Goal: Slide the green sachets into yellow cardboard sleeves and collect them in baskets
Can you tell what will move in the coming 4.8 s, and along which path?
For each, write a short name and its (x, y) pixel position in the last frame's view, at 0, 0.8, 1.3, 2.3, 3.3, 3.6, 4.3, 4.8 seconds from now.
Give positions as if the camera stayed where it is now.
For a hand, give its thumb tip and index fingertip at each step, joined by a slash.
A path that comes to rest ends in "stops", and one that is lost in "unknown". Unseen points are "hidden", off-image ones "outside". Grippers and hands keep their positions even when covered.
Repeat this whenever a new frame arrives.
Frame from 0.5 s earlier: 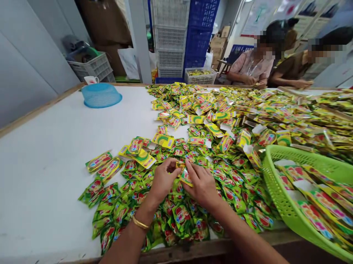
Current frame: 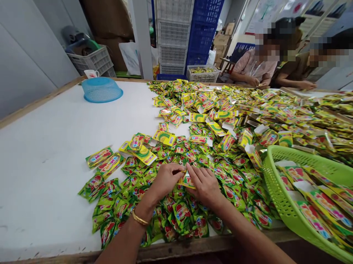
yellow cardboard sleeve: (187, 180) (190, 176) (237, 167) (308, 167) stops
green sachet: hidden hidden hidden hidden (211, 150) (226, 150) (216, 155) (208, 162)
left hand: (183, 173)/(188, 176) (191, 173)/(192, 176) (178, 158)/(180, 160) (172, 120)/(171, 117) (210, 152)/(211, 151) (208, 143)/(206, 148) (219, 152)/(210, 154) (214, 169)/(207, 165)
right hand: (184, 184)/(186, 163) (190, 181)/(196, 159) (243, 166)/(253, 149) (209, 155)/(208, 145) (215, 151)/(208, 155) (225, 147)/(217, 150) (220, 149)/(210, 152) (210, 165)/(202, 164)

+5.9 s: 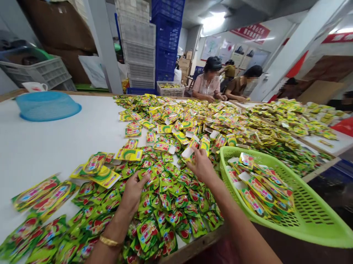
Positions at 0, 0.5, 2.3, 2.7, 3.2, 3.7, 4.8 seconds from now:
yellow cardboard sleeve: (191, 150) (162, 183) (165, 197) (167, 192) (170, 190) (170, 195) (178, 191)
green sachet: (144, 176) (153, 178) hidden hidden hidden hidden hidden
left hand: (152, 174)/(147, 175) (155, 178)/(154, 173) (163, 188)/(163, 189) (161, 185)/(160, 181) (164, 187)/(164, 181) (168, 184)/(167, 181) (187, 187)/(184, 195)
right hand: (189, 164)/(191, 150) (161, 188)/(162, 169) (156, 207)/(161, 179) (159, 203)/(164, 175) (162, 201)/(167, 173) (163, 200)/(168, 175) (174, 196)/(180, 172)

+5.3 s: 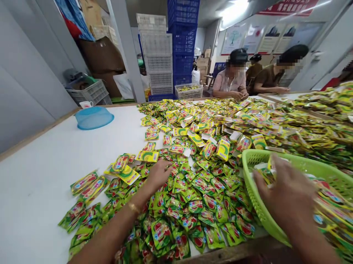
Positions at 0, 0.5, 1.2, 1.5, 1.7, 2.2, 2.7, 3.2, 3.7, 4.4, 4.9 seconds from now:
yellow cardboard sleeve: (179, 150) (186, 161) (202, 166) (203, 164) (204, 164) (201, 165) (200, 168) (194, 179) (186, 183) (172, 196) (170, 198)
green sachet: hidden hidden hidden hidden hidden (181, 154) (176, 155) (170, 178) (170, 184) (161, 177) (167, 182)
left hand: (171, 167)/(174, 164) (183, 170)/(187, 160) (192, 161)/(195, 151) (189, 145)/(190, 146) (184, 146)/(184, 149) (182, 158)/(180, 149) (179, 154)/(177, 155) (173, 168)/(169, 174) (172, 187)/(172, 184) (167, 180)/(165, 175) (169, 184)/(167, 193)
right hand: (248, 172)/(264, 155) (204, 179)/(209, 169) (202, 159)/(195, 160) (202, 157)/(202, 158) (204, 156)/(204, 158) (201, 156)/(206, 155) (198, 158)/(200, 154) (188, 173)/(187, 159) (188, 188)/(186, 172) (174, 202)/(175, 179) (170, 203)/(173, 181)

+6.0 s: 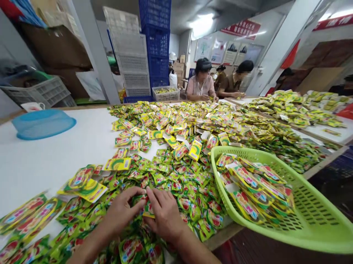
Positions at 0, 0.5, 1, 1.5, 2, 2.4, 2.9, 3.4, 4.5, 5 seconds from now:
yellow cardboard sleeve: (149, 206) (149, 210) (149, 211) (152, 202) (152, 199) (155, 199) (156, 197) (159, 194) (246, 169) hidden
left hand: (148, 199)/(149, 196) (146, 200)/(152, 199) (148, 199)/(153, 201) (145, 196)/(147, 196) (144, 197)/(144, 193) (148, 195)/(144, 202) (147, 199)/(149, 201) (150, 189)/(156, 184) (155, 195)/(160, 190) (31, 201)/(10, 202)
right hand: (143, 217)/(147, 188) (148, 212)/(148, 191) (149, 212)/(148, 192) (149, 209)/(156, 183) (153, 202)/(157, 185) (161, 196)/(158, 185) (155, 201)/(158, 186) (161, 196)/(161, 182) (220, 172)/(226, 161) unknown

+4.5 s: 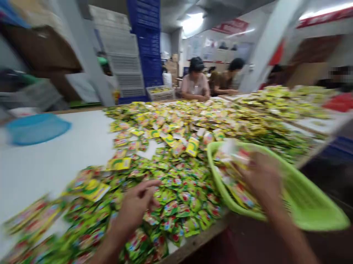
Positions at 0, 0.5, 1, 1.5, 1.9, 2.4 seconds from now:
pile of green sachets: (157, 205) (157, 205) (157, 205) (136, 208) (148, 192) (140, 192)
left hand: (156, 188)/(160, 185) (32, 204)/(10, 208) unknown

